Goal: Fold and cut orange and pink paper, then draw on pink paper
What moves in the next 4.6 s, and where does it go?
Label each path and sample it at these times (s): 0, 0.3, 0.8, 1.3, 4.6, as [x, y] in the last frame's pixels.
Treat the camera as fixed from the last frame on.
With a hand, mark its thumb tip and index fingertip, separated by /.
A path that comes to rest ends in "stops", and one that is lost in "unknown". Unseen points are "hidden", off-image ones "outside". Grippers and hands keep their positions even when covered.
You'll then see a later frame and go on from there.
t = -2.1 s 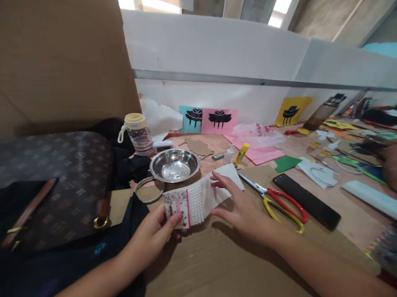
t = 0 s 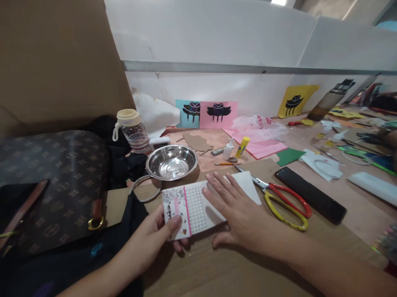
white rhinestone sticker sheet: [208, 205] [214, 215] [214, 219] [191, 173] [177, 174]
stainless steel bowl: [172, 163] [172, 163] [172, 163] [172, 163] [202, 135]
left hand: [186, 215]/[186, 213] [190, 224]/[192, 222] [190, 223]/[189, 207] [159, 192]/[156, 186] [199, 143]/[197, 136]
right hand: [214, 244]/[202, 192] [210, 257]/[198, 198] [211, 261]/[195, 202] [192, 264]/[201, 257] unknown

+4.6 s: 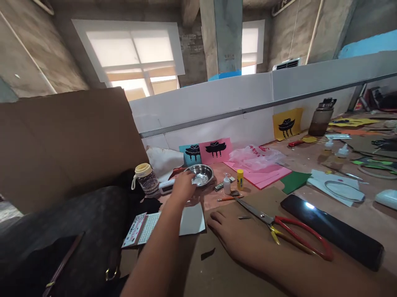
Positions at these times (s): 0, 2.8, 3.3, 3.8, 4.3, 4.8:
stainless steel bowl: [199, 175] [171, 156] [172, 157] [172, 158] [171, 155] [183, 167]
cardboard cutout with green printed side: [194, 177] [194, 177] [194, 177] [195, 174] [198, 156] [198, 157]
left hand: [198, 182]/[196, 176] [171, 167]/[175, 166] [173, 168]/[175, 167] [173, 168]/[175, 168] [170, 166]/[172, 163] unknown

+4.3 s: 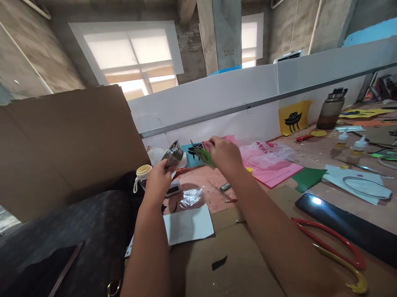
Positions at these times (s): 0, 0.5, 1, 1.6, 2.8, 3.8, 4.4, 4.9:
stainless steel bowl: [173, 155] [187, 167] [200, 178] stops
cardboard cutout with green printed side: [203, 154] [204, 156] [195, 165] outside [210, 273] stops
pink paper sheet: [274, 172] [274, 172] [274, 172] [274, 172] [274, 172] [274, 172] [274, 172] [267, 167]
right hand: [208, 142]/[209, 146] [209, 133]/[210, 141] [206, 138]/[201, 147] outside [247, 292]/[253, 293] [248, 295]/outside [273, 187]/[270, 181] [259, 180]/[261, 176]

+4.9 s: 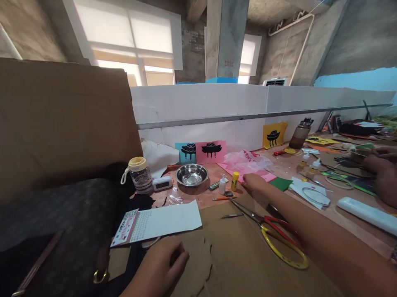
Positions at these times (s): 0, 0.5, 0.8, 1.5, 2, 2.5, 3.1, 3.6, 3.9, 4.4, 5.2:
pink paper sheet: [251, 173] [244, 172] [243, 174] [268, 155] [236, 283] [245, 294] [242, 289] stops
left hand: [183, 253]/[180, 261] [183, 252]/[181, 260] [183, 252]/[181, 260] [183, 253]/[180, 261] [190, 259]/[186, 244] [182, 247]/[183, 242] stops
right hand: [241, 184]/[243, 180] [248, 178]/[249, 175] [249, 174]/[252, 172] [319, 181]/[308, 173] outside outside [273, 222]/[266, 209] [250, 190]/[251, 186] [249, 189]/[249, 185] [255, 196]/[253, 200] [250, 187]/[248, 184]

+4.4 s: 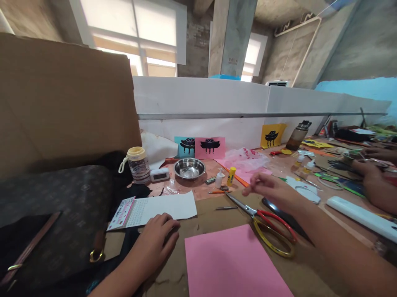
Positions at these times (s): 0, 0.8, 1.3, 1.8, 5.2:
orange paper sheet: [241, 181] [241, 181] [237, 178] [238, 179] [278, 157]
right hand: [250, 188]/[248, 193] [246, 181]/[244, 179] [240, 184]/[240, 179] [239, 183]/[240, 178] [325, 131]/[325, 128]

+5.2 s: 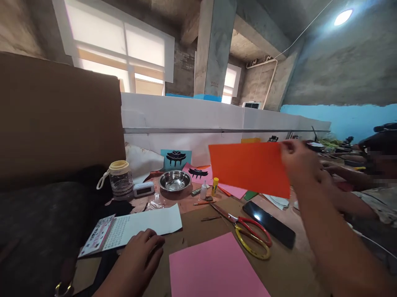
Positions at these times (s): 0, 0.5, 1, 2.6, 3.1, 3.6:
orange paper sheet: [249, 167] hidden hidden [182, 244] stops
pink card with black silhouette: [198, 173] [198, 173] [198, 173] [191, 160] stops
left hand: [160, 247]/[166, 247] [158, 247]/[164, 245] [153, 255]/[160, 255] unknown

